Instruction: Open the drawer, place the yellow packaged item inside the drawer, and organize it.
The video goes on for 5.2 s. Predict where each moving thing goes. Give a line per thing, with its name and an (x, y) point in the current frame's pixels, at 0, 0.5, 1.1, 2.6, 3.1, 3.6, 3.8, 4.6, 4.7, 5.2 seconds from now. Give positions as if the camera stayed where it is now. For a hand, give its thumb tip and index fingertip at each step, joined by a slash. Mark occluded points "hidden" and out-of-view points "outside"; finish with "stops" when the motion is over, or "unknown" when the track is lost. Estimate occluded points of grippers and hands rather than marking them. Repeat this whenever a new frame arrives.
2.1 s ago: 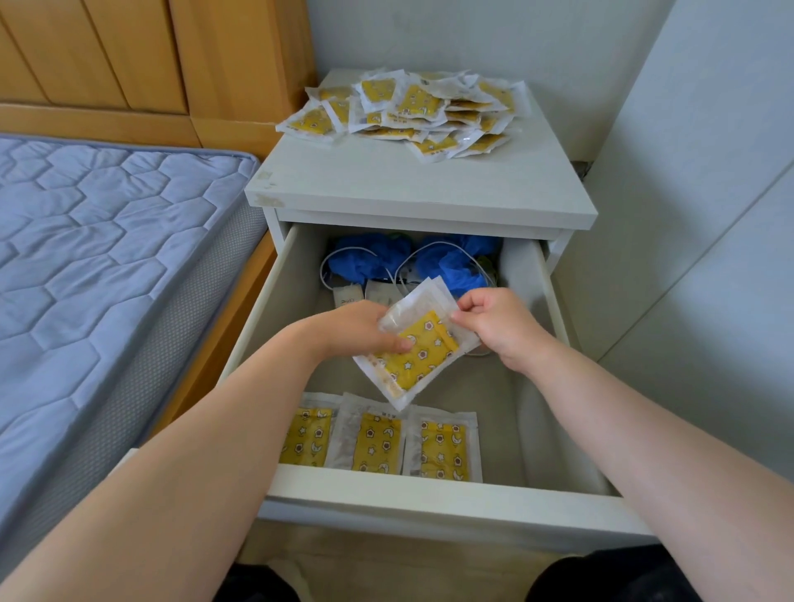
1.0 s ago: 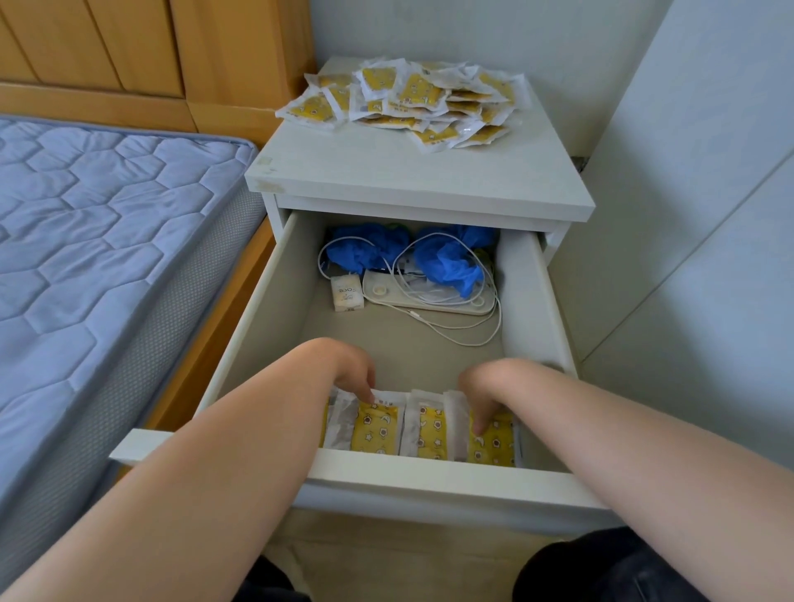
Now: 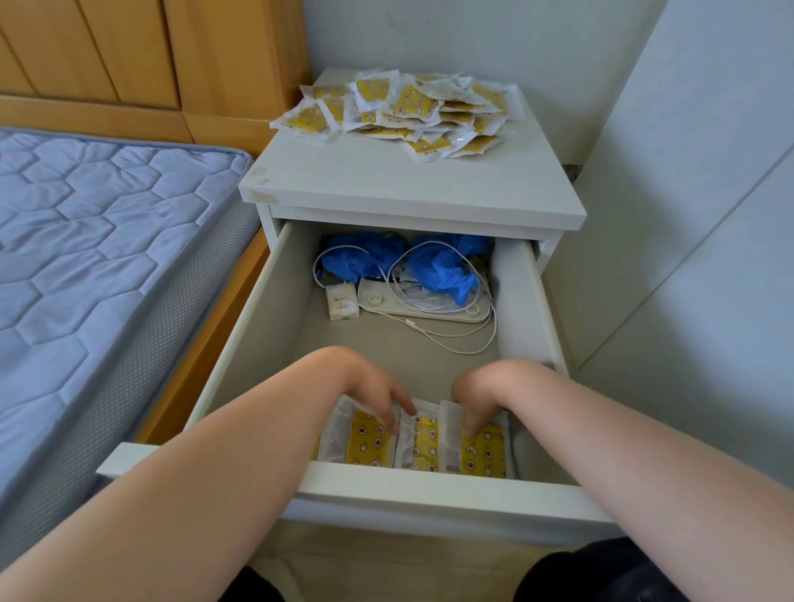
stack of yellow packets: (481, 449) (479, 429) stops
stack of yellow packets: hidden hidden hidden (453, 65) (480, 62) (456, 93) (453, 96) (536, 102) (536, 107) (529, 108)
left hand: (398, 427)/(417, 406) (419, 339)/(428, 329) (423, 241)/(429, 189) (398, 134)/(374, 100) (399, 136)/(375, 100) (399, 136)/(375, 101) (400, 138)/(378, 105) (395, 135)/(369, 107) (394, 131)/(365, 98) (403, 87)/(381, 87)
right hand: (465, 435)/(471, 417) (470, 343)/(459, 339) (500, 236)/(489, 193) (441, 86)/(439, 83) (479, 62)/(486, 59) (457, 96)/(477, 89) (452, 89)/(472, 87) (524, 101)/(534, 104) (522, 112)/(530, 111) (517, 114)/(523, 115)

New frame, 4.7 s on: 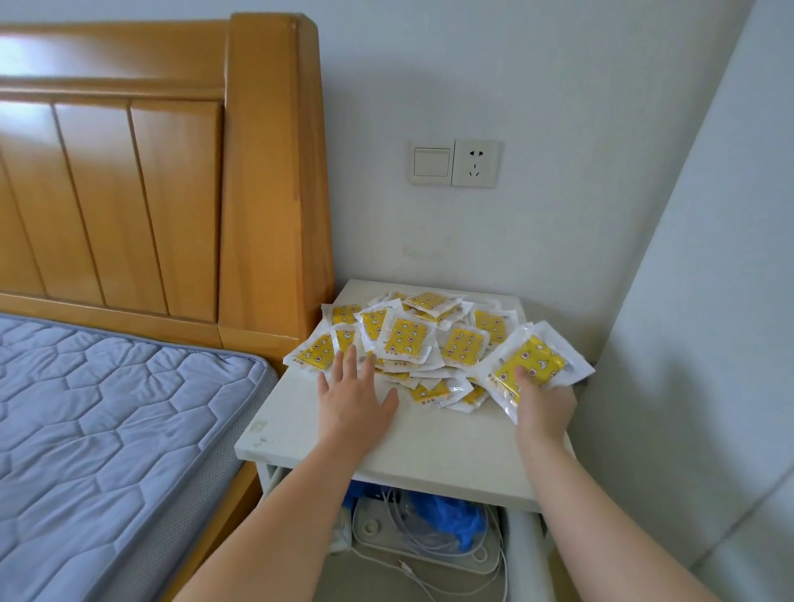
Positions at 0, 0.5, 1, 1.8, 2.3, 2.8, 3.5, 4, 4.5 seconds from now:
stack of yellow packets: (530, 365) (525, 360) (521, 361) (519, 361) (519, 361) (515, 358) (561, 426) outside outside
stack of yellow packets: (406, 338) (410, 336) (406, 322) (400, 329) (402, 316) (398, 312) (433, 411) outside outside
left hand: (393, 382)/(370, 346) (405, 333)/(387, 326) (387, 324)/(386, 330) (389, 327)/(375, 326) (388, 321)/(383, 314) (392, 320)/(384, 309) (423, 434)/(433, 408) outside outside
right hand: (517, 369)/(525, 366) (512, 366)/(520, 363) (509, 366)/(519, 359) (507, 363)/(519, 356) (506, 363)/(518, 355) (504, 368)/(510, 364) (539, 427)/(550, 424) outside outside

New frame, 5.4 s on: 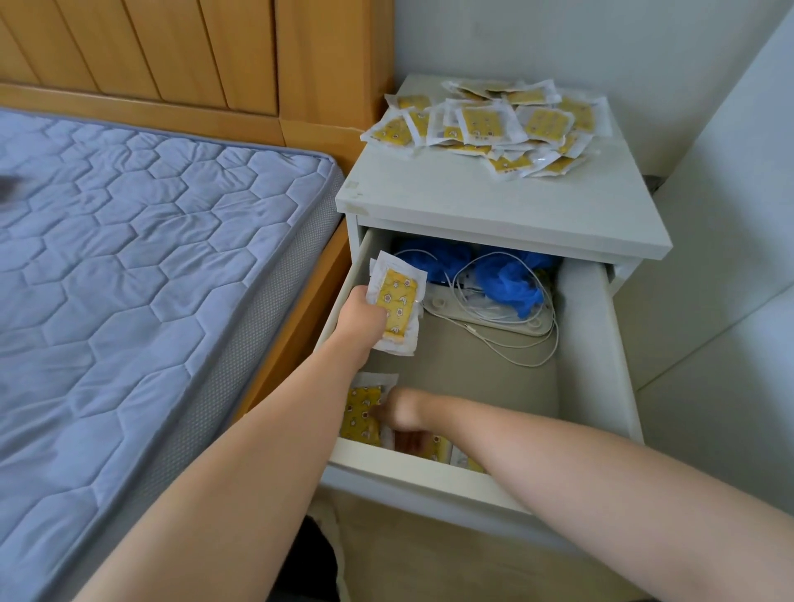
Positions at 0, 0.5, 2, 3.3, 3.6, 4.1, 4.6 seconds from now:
stack of yellow packets: (396, 303) (418, 332) (434, 434) (442, 432) (442, 432) hidden hidden
left hand: (378, 307)/(378, 292) (401, 334)/(406, 318) (400, 389)/(418, 378) (475, 285)/(493, 272) (500, 194)/(513, 167) (491, 179)/(475, 136) (488, 175)/(472, 134)
right hand: (373, 408)/(386, 432) (463, 311)/(470, 306) (435, 420)/(443, 405) (533, 302)/(520, 281) (574, 215)/(561, 187) (578, 150)/(607, 132) (529, 152)/(530, 135)

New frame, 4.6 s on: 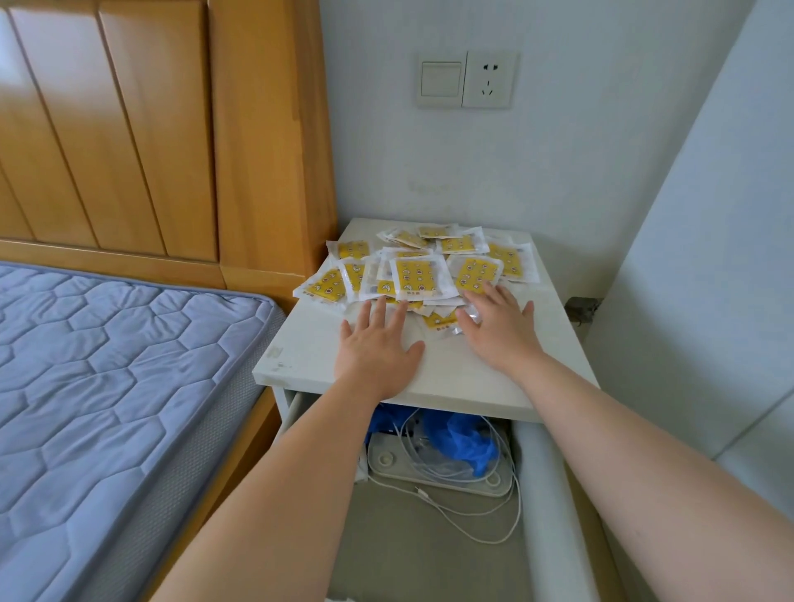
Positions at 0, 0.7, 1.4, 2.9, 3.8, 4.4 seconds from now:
stack of yellow packets: (475, 274) (470, 299) (497, 303) (472, 289) (486, 300) (480, 304)
left hand: (420, 335)/(403, 292) (419, 330)/(404, 288) (429, 337)/(418, 297) (426, 337)/(413, 301) stops
right hand: (459, 308)/(461, 288) (477, 303)/(472, 307) (495, 327)/(481, 312) (458, 309)/(456, 296) (537, 315)/(514, 315) (466, 312)/(495, 305)

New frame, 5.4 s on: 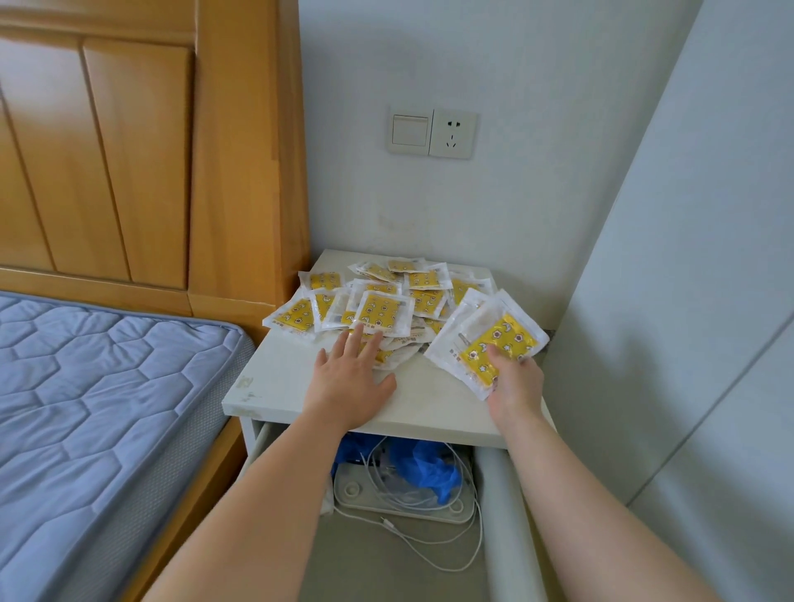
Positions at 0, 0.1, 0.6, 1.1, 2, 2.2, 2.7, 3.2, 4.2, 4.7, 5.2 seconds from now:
stack of yellow packets: (493, 345) (494, 344) (493, 341) (491, 341) (564, 476) (551, 563) outside outside outside outside outside
stack of yellow packets: (381, 312) (381, 312) (389, 322) (397, 340) (439, 387) (494, 490) (490, 586) (433, 593) (321, 552) (331, 562) outside
left hand: (392, 369)/(379, 323) (394, 365)/(378, 320) (386, 354)/(399, 327) (380, 385)/(389, 364) (377, 367)/(376, 412) (419, 482)/(421, 512) outside (420, 582)/(400, 565) (312, 540)/(307, 530) (324, 550)/(323, 534) outside/(389, 588)
right hand: (480, 348)/(487, 340) (481, 345)/(489, 337) (481, 341)/(490, 340) (479, 343)/(487, 338) (522, 452)/(514, 433) (514, 517)/(499, 493) (488, 581)/(486, 543) (447, 566)/(462, 543) outside outside (401, 582)/(413, 580)

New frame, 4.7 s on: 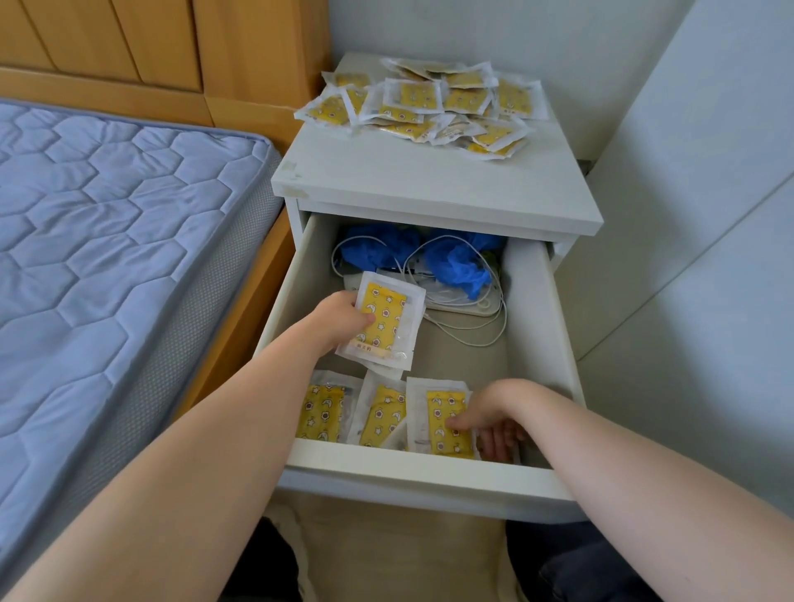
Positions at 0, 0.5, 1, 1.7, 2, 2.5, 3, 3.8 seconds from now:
stack of yellow packets: (383, 319) (440, 350) (494, 419) (502, 434) stops
left hand: (375, 315)/(372, 308) (432, 345)/(433, 336) (402, 387)/(400, 406) (413, 416)/(411, 439) (420, 420)/(416, 432) (410, 398)/(420, 366) (416, 367)/(421, 347) (418, 177)/(419, 142)
right hand: (445, 420)/(493, 454) (443, 332)/(452, 333) (493, 389)/(491, 389) (452, 391)/(470, 392) (474, 405)/(482, 396) (445, 421)/(445, 383) (449, 382)/(443, 350) (509, 182)/(504, 153)

